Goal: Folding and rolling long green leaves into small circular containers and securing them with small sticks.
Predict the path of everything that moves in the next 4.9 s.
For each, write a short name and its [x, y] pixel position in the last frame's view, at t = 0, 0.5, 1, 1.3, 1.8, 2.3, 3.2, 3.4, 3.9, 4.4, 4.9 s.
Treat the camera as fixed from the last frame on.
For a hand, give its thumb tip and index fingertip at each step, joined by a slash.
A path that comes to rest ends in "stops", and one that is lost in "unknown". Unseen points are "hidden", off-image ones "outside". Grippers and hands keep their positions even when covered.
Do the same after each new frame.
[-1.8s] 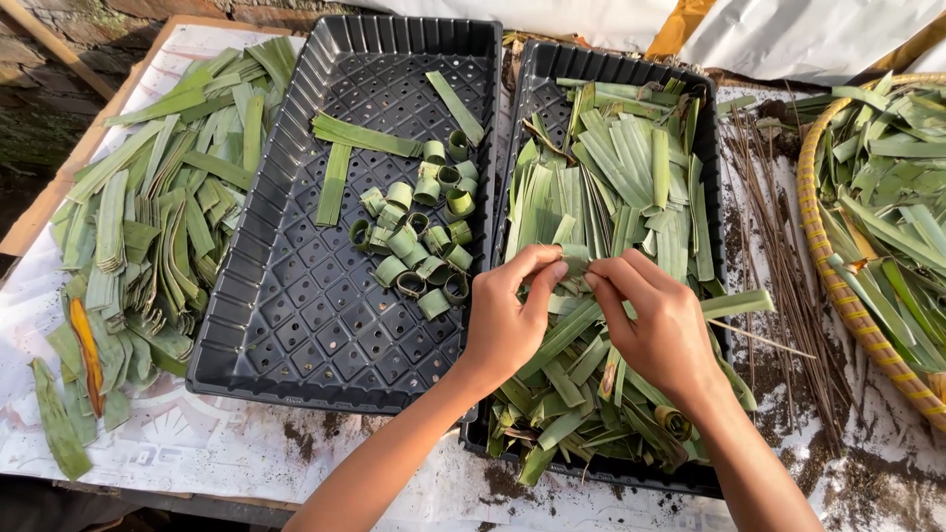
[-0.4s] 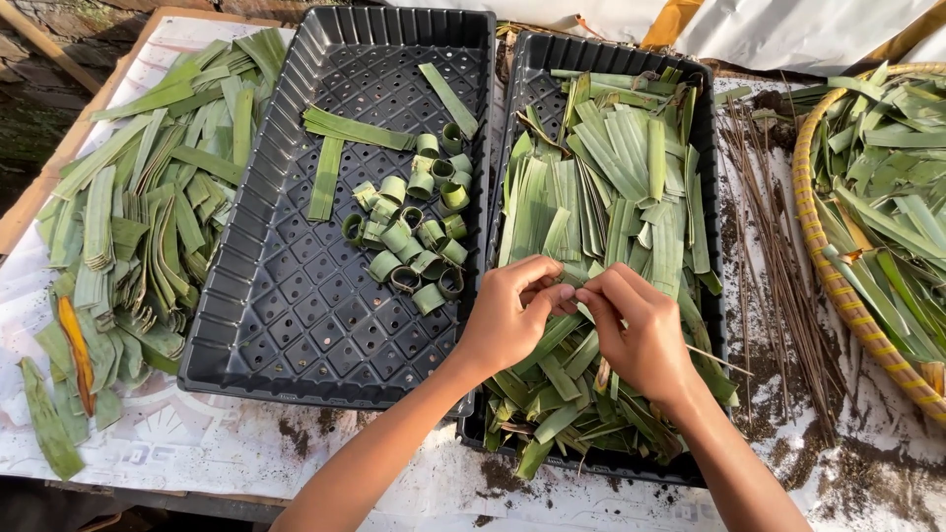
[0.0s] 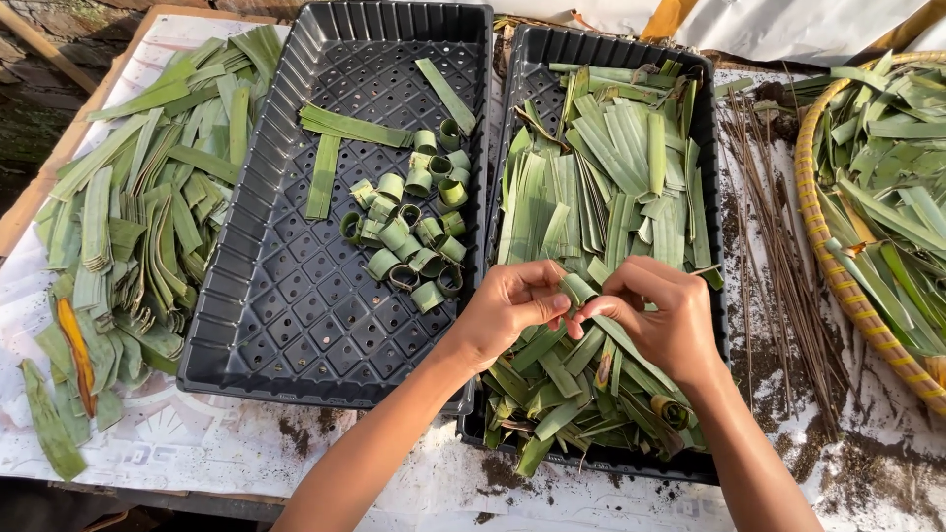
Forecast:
green leaf strip rolled into a ring: [578, 290] [567, 276] [556, 260] [561, 250] [565, 252] [463, 253] [433, 269] stops
green leaf strip for rolling: hidden hidden hidden hidden hidden hidden [559, 209] [559, 209] [568, 207] [573, 245] [559, 262]
thin wooden stick: [665, 282] [685, 299] [705, 316] [675, 294] [655, 308] [642, 317] [657, 262] stops
left hand: [574, 301]/[574, 303] [524, 278]/[552, 287] [552, 258]/[554, 266] [554, 260]/[553, 268] [564, 257]/[566, 266] [460, 271]/[450, 247] [536, 304]/[537, 280] [534, 295]/[534, 270] [534, 289]/[536, 266] [561, 260]/[553, 261] [559, 261]/[543, 249]
right hand: [574, 301]/[608, 304] [598, 269]/[595, 278] [610, 272]/[605, 280] [616, 274]/[610, 278] [682, 263]/[672, 278] [590, 280]/[597, 282] [529, 239]/[554, 179] [547, 243]/[566, 188] [586, 218]/[579, 221] [587, 272]/[582, 276] [570, 292]/[564, 297]

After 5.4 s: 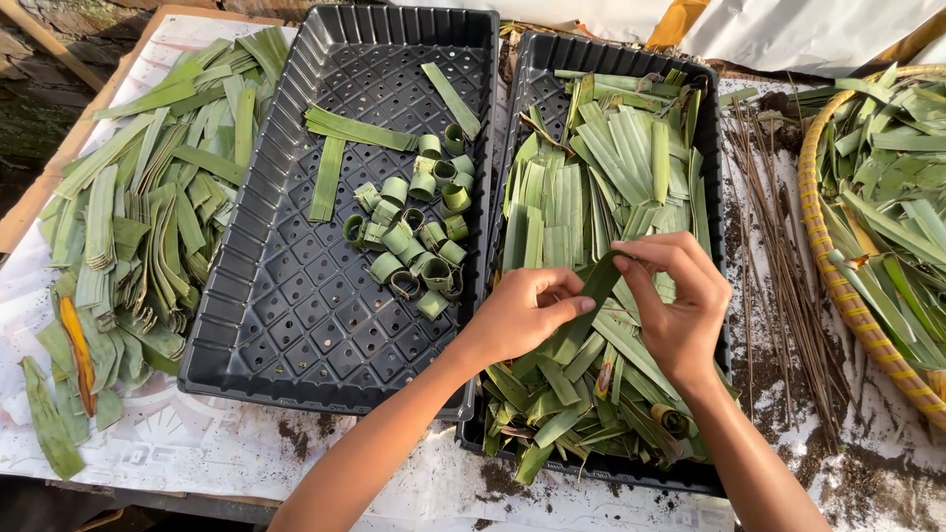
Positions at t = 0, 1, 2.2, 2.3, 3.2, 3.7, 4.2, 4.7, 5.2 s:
green leaf strip for rolling: [588, 299] [595, 280] [580, 283] [582, 280] [600, 276] [563, 254] [552, 251] [545, 251] [550, 258]
thin wooden stick: hidden hidden hidden hidden hidden hidden [658, 340] [644, 349] [642, 356]
left hand: [585, 306]/[583, 308] [583, 290]/[588, 281] [563, 285]/[575, 272] [562, 276]/[576, 268] [582, 289]/[591, 286] [554, 263]/[562, 258] [543, 254]/[548, 251] [538, 251]/[542, 252] [543, 261]/[545, 264]
right hand: [616, 254]/[616, 244] [588, 279]/[588, 258] [571, 297]/[588, 300] [574, 292]/[591, 299] [597, 283]/[615, 302] [577, 299]/[587, 291] [601, 294]/[602, 297] [590, 288]/[568, 291] [579, 281]/[563, 286]

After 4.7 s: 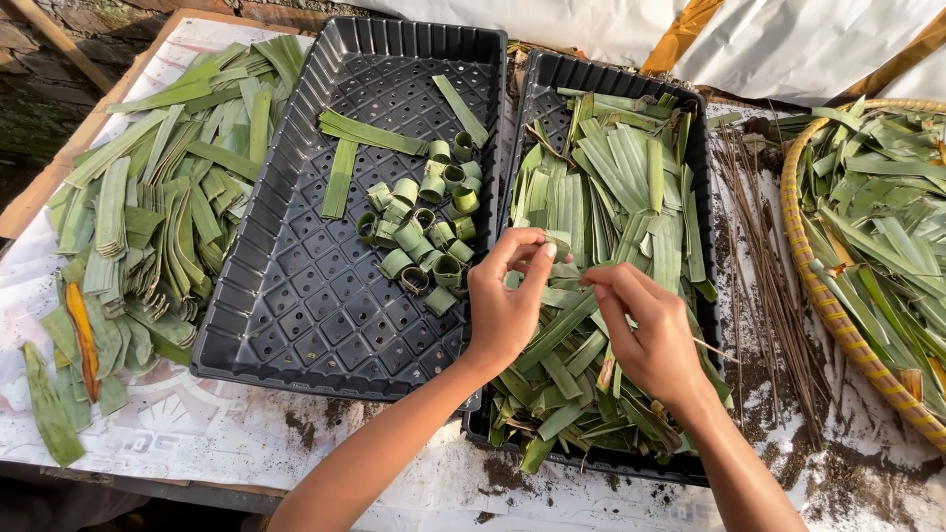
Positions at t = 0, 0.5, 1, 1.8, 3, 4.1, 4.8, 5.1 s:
green leaf strip for rolling: [557, 245] [563, 251] [565, 255] [589, 282] [586, 283] [582, 258] [577, 269] [558, 253]
thin wooden stick: [662, 319] [663, 323] [674, 345] [676, 331] [669, 336] [661, 344] hidden hidden
left hand: [550, 246]/[554, 247] [556, 254]/[558, 257] [564, 267]/[569, 266] [576, 273]/[588, 273] [582, 289]/[582, 291] [584, 269]/[589, 270] [574, 283]/[562, 262] [554, 261]/[548, 254]
right hand: [597, 282]/[577, 284] [588, 274]/[573, 279] [591, 284]/[581, 300] [613, 287]/[603, 301] [593, 288]/[595, 309] [617, 304]/[593, 326] [623, 301]/[617, 288] [565, 262]/[562, 268]

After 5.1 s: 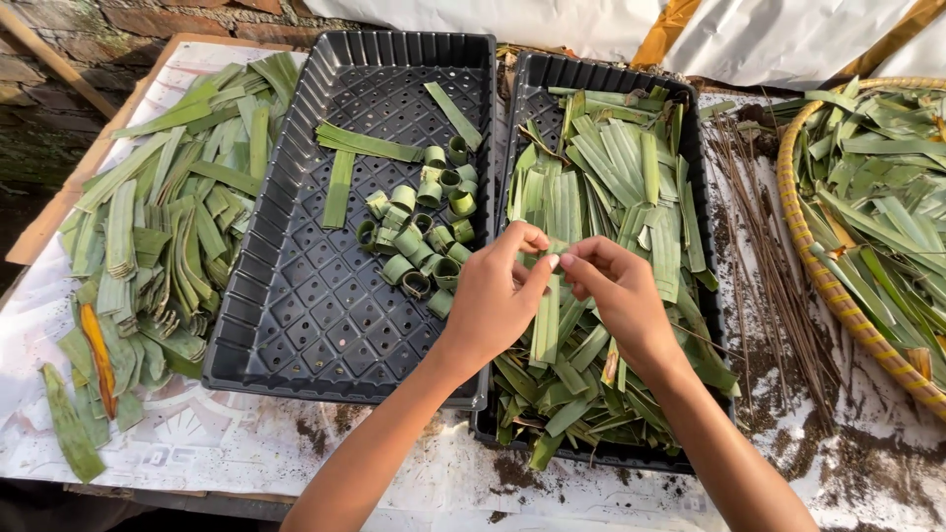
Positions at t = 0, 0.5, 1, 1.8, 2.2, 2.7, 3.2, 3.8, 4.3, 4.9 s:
green leaf strip for rolling: [556, 251] [431, 204] stops
green leaf strip for rolling: hidden hidden hidden [561, 304] [597, 286] [622, 238] [609, 258] [614, 249] [608, 246] [602, 247]
left hand: [551, 259]/[545, 252] [431, 239]/[420, 224] [553, 285]/[567, 267] [530, 298]/[540, 277] [545, 294]/[552, 276] [601, 269]/[606, 262] [605, 270]/[623, 260] [590, 243]/[610, 238] [591, 249]/[609, 240] [586, 247]/[605, 221]
right hand: [563, 259]/[560, 265] [441, 238]/[431, 239] [550, 340]/[555, 280] [544, 321]/[560, 276] [596, 290]/[612, 242] [635, 250]/[641, 253] [624, 245]/[639, 197] [632, 252]/[613, 247] [625, 241]/[618, 218] [613, 258]/[602, 250]

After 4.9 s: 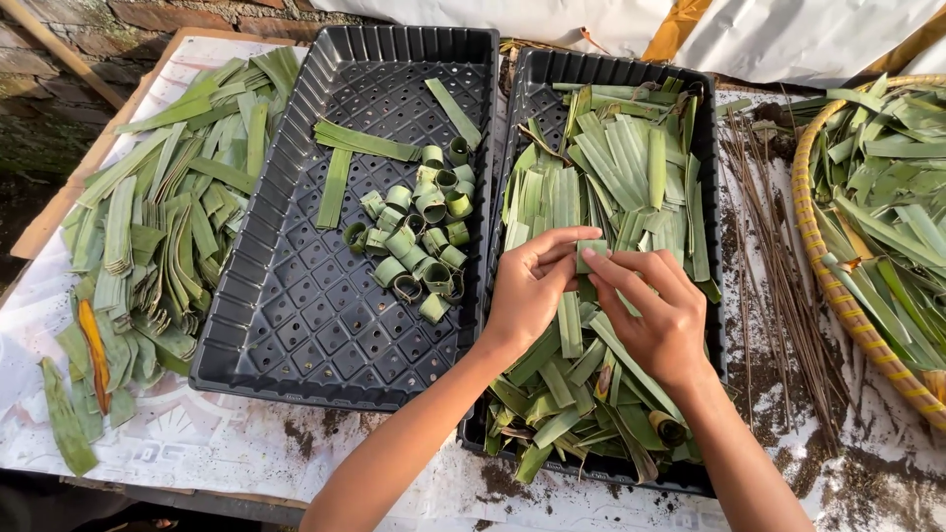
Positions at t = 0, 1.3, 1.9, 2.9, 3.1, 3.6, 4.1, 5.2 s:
green leaf strip for rolling: [591, 256] [621, 268] [600, 272] [593, 262] [590, 264] [573, 255] [583, 261] [581, 275]
thin wooden stick: hidden hidden hidden hidden hidden [669, 317] [686, 337] hidden
left hand: [576, 256]/[596, 229] [601, 283]/[613, 269] [595, 276]/[595, 270] [591, 271]/[595, 267] [586, 268]/[589, 268] [570, 259]/[574, 255] [579, 274]/[589, 275] [569, 265]/[578, 263]
right hand: [602, 268]/[589, 260] [613, 278]/[625, 287] [621, 263]/[617, 283] [604, 261]/[604, 268] [627, 254]/[608, 264] [605, 267]/[589, 275] [605, 286]/[596, 296] [605, 274]/[592, 285]

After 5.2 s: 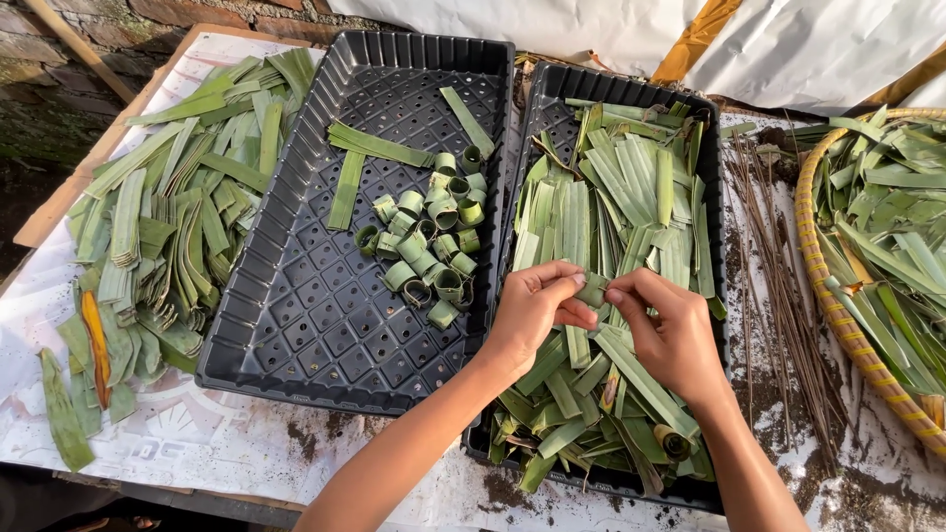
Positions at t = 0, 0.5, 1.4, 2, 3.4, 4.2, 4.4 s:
green leaf strip for rolling: [593, 290] [597, 283] [598, 279] [600, 299] [580, 257] stops
left hand: [581, 279]/[590, 277] [595, 292]/[603, 289] [603, 281]/[601, 287] [607, 310]/[603, 309] [577, 258]/[584, 258] stops
right hand: [618, 289]/[605, 299] [618, 288]/[609, 300] [609, 289]/[621, 297] [676, 270]/[660, 282] [637, 273]/[631, 288] [633, 280]/[621, 287] [629, 277]/[618, 287]

